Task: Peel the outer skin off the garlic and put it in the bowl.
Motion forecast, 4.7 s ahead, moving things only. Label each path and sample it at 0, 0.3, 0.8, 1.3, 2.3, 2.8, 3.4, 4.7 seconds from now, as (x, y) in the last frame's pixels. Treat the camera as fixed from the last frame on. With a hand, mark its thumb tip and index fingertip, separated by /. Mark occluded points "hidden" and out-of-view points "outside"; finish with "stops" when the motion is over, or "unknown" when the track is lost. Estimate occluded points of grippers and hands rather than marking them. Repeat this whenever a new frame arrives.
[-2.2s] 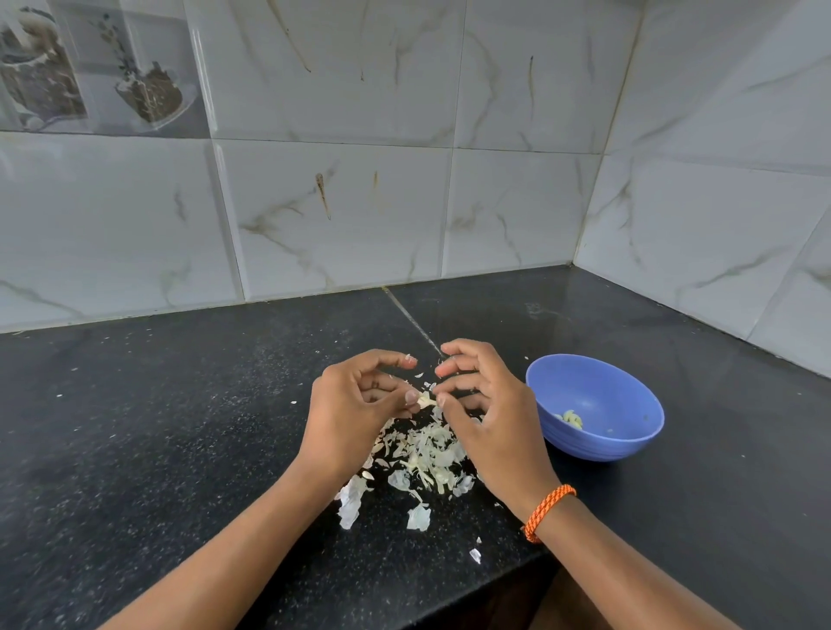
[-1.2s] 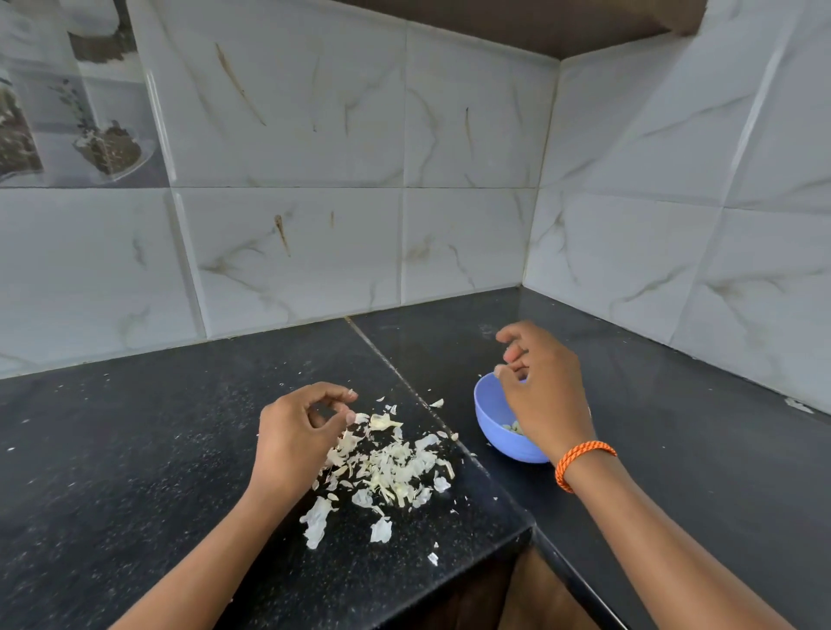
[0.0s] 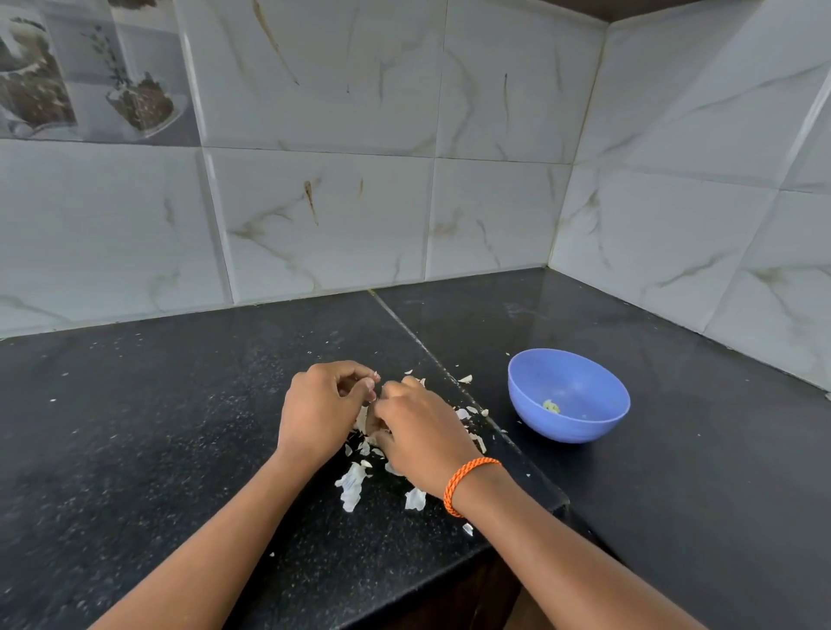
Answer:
left hand: (367, 380)/(380, 381) (363, 378)/(377, 375) (365, 380)/(378, 377) (414, 388)/(409, 395) (413, 387)/(414, 394) (416, 384)/(418, 390) (414, 380)/(417, 388) (410, 382)/(411, 386)
right hand: (376, 422)/(373, 424) (379, 408)/(377, 413) (379, 418)/(373, 415) (424, 394)/(418, 389) (423, 388)/(418, 383) (431, 380)/(416, 377) (429, 375)/(418, 370) (428, 376)/(428, 355)

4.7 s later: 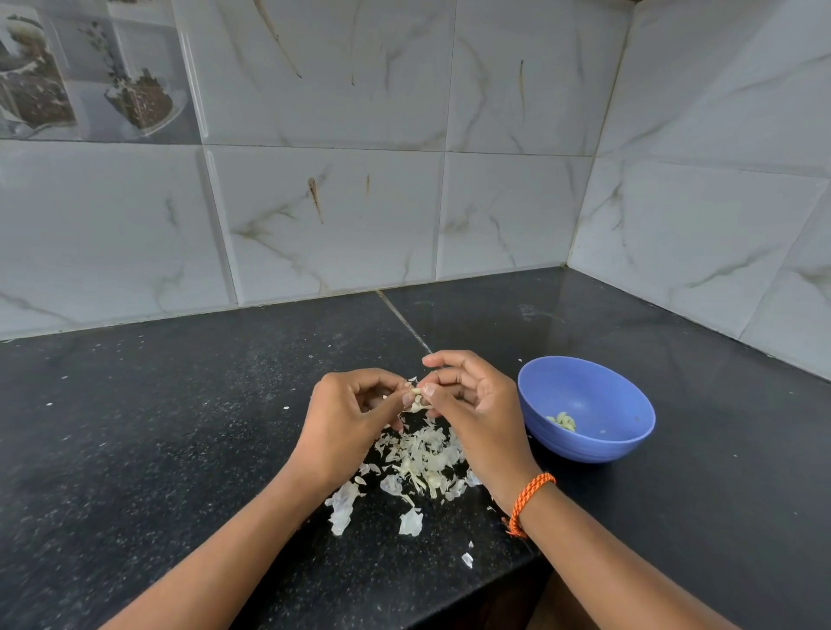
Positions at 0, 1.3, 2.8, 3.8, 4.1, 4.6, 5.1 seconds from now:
small garlic clove: (417, 395) (416, 395) (412, 397) (413, 398) (414, 399) (413, 397) (427, 375)
left hand: (409, 392)/(411, 396) (414, 397)/(401, 368) (413, 403)/(391, 378) (416, 398)/(390, 375) (414, 399)/(389, 372) (414, 400)/(387, 373) (395, 377)/(392, 385)
right hand: (429, 387)/(429, 363) (429, 385)/(432, 359) (424, 394)/(413, 358) (411, 394)/(439, 366) (425, 393)/(423, 356) (419, 391)/(435, 353) (435, 372)/(441, 318)

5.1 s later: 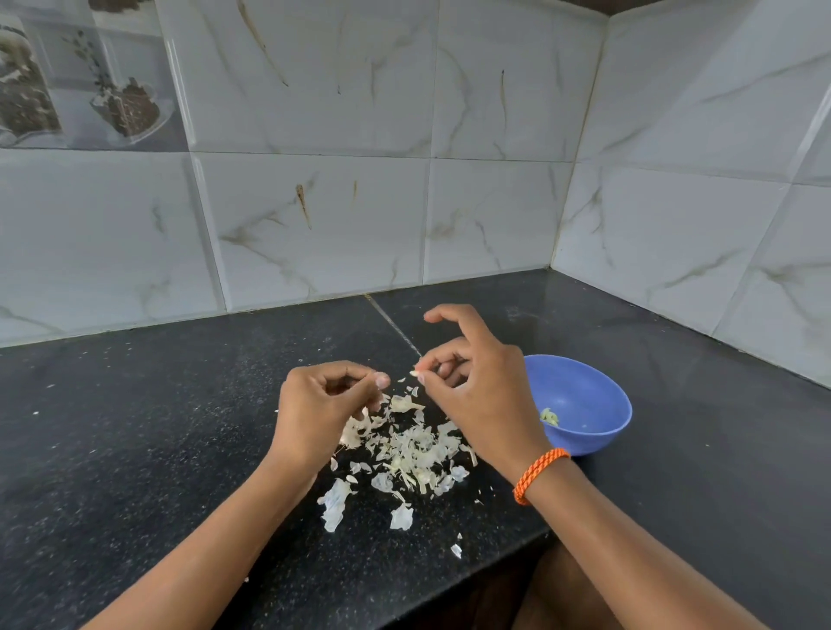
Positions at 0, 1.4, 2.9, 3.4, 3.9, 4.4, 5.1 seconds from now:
papery garlic piece: hidden hidden (403, 391) (412, 401) (402, 400) (393, 404) hidden
left hand: (384, 377)/(382, 385) (363, 377)/(382, 385) (393, 382)/(403, 382) (414, 403)/(412, 395) (403, 403)/(396, 404) (399, 404)/(383, 403) (366, 379)/(375, 378)
right hand: (423, 371)/(428, 319) (491, 442)/(467, 428) (422, 399)/(409, 387) (421, 396)/(417, 394) (414, 399)/(407, 394) (402, 398)/(391, 396) (417, 407)/(406, 420)

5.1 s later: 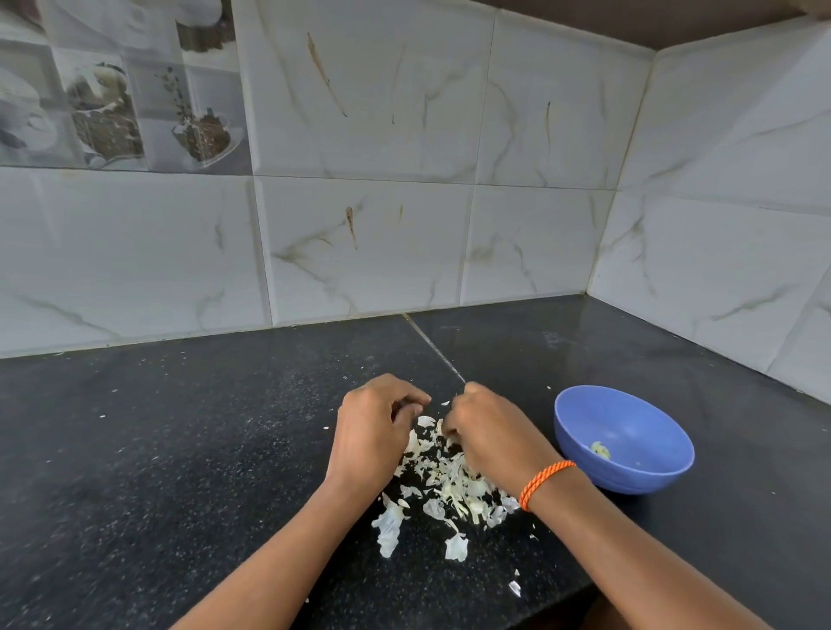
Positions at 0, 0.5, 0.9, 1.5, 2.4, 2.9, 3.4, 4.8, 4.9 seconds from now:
papery garlic piece: hidden hidden hidden hidden hidden hidden (447, 422) (428, 418) (428, 418)
left hand: (417, 402)/(427, 402) (415, 411)/(426, 408) (450, 417)/(447, 411) (414, 399)/(416, 411) (415, 435)/(419, 430) (406, 436)/(412, 442) (420, 434)/(422, 426) (424, 415)/(423, 410) (424, 414)/(424, 410)
right hand: (465, 433)/(454, 446) (450, 422)/(439, 431) (449, 414)/(448, 408) (448, 425)/(440, 435) (431, 427)/(421, 431) (431, 421)/(423, 429) (459, 413)/(444, 418) (434, 409)/(431, 407) (435, 409)/(432, 407)

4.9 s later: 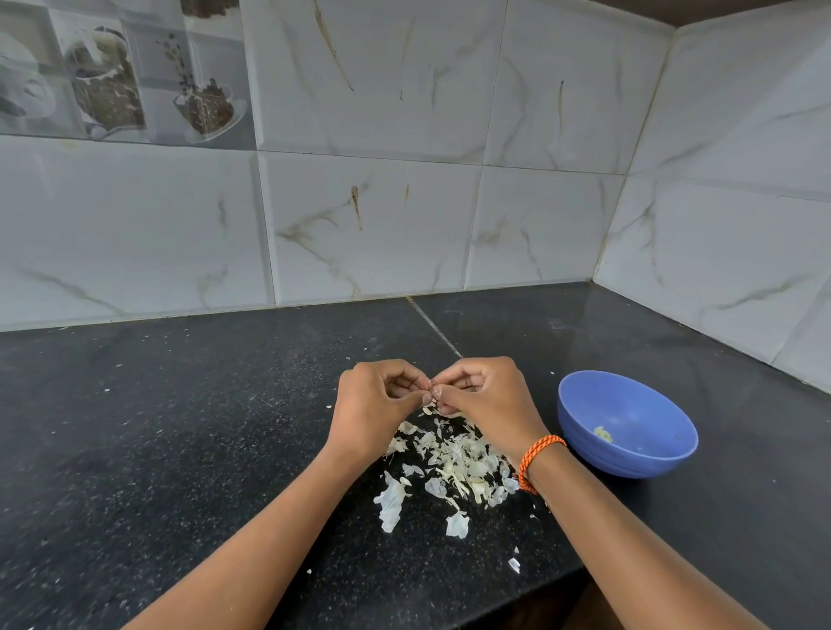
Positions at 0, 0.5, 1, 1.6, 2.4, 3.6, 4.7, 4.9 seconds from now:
left hand: (427, 395)/(427, 391) (394, 387)/(410, 389) (400, 392)/(410, 379) (458, 400)/(458, 395) (456, 395)/(452, 397) (454, 393)/(459, 400) stops
right hand: (438, 390)/(435, 388) (431, 403)/(421, 410) (434, 386)/(425, 395) (461, 398)/(458, 392) (468, 401)/(461, 393) (465, 398)/(465, 407) (465, 398)/(457, 404) (465, 396)/(459, 403)

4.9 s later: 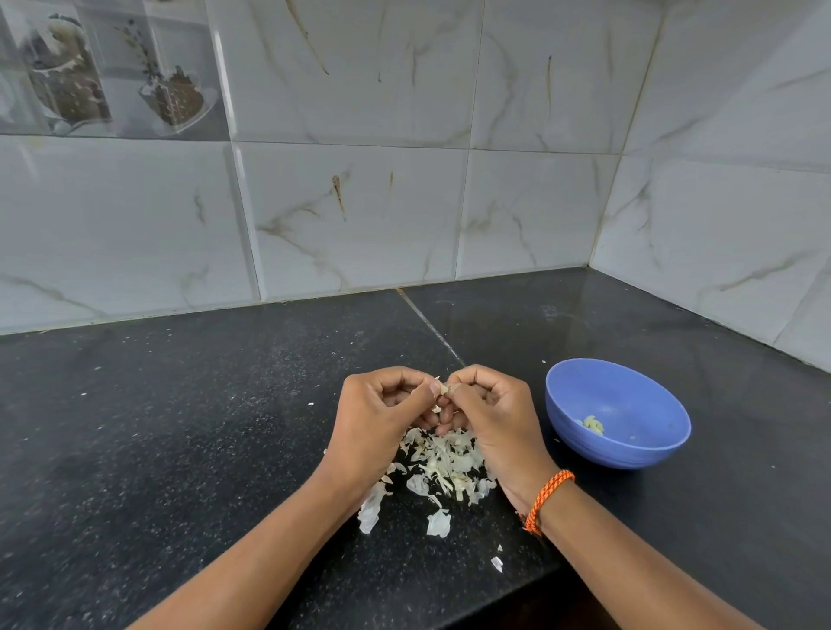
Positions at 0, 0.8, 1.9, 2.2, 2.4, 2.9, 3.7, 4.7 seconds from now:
left hand: (433, 384)/(440, 392) (434, 383)/(434, 378) (431, 384)/(429, 394) (418, 380)/(431, 400) (426, 385)/(427, 375) (436, 385)/(437, 383) (427, 386)/(424, 393) (431, 388)/(433, 398)
right hand: (447, 389)/(441, 397) (446, 383)/(463, 371) (439, 387)/(442, 365) (449, 382)/(440, 364) (452, 384)/(445, 377) (448, 381)/(446, 380) (437, 393)/(432, 386) (444, 400)/(433, 388)

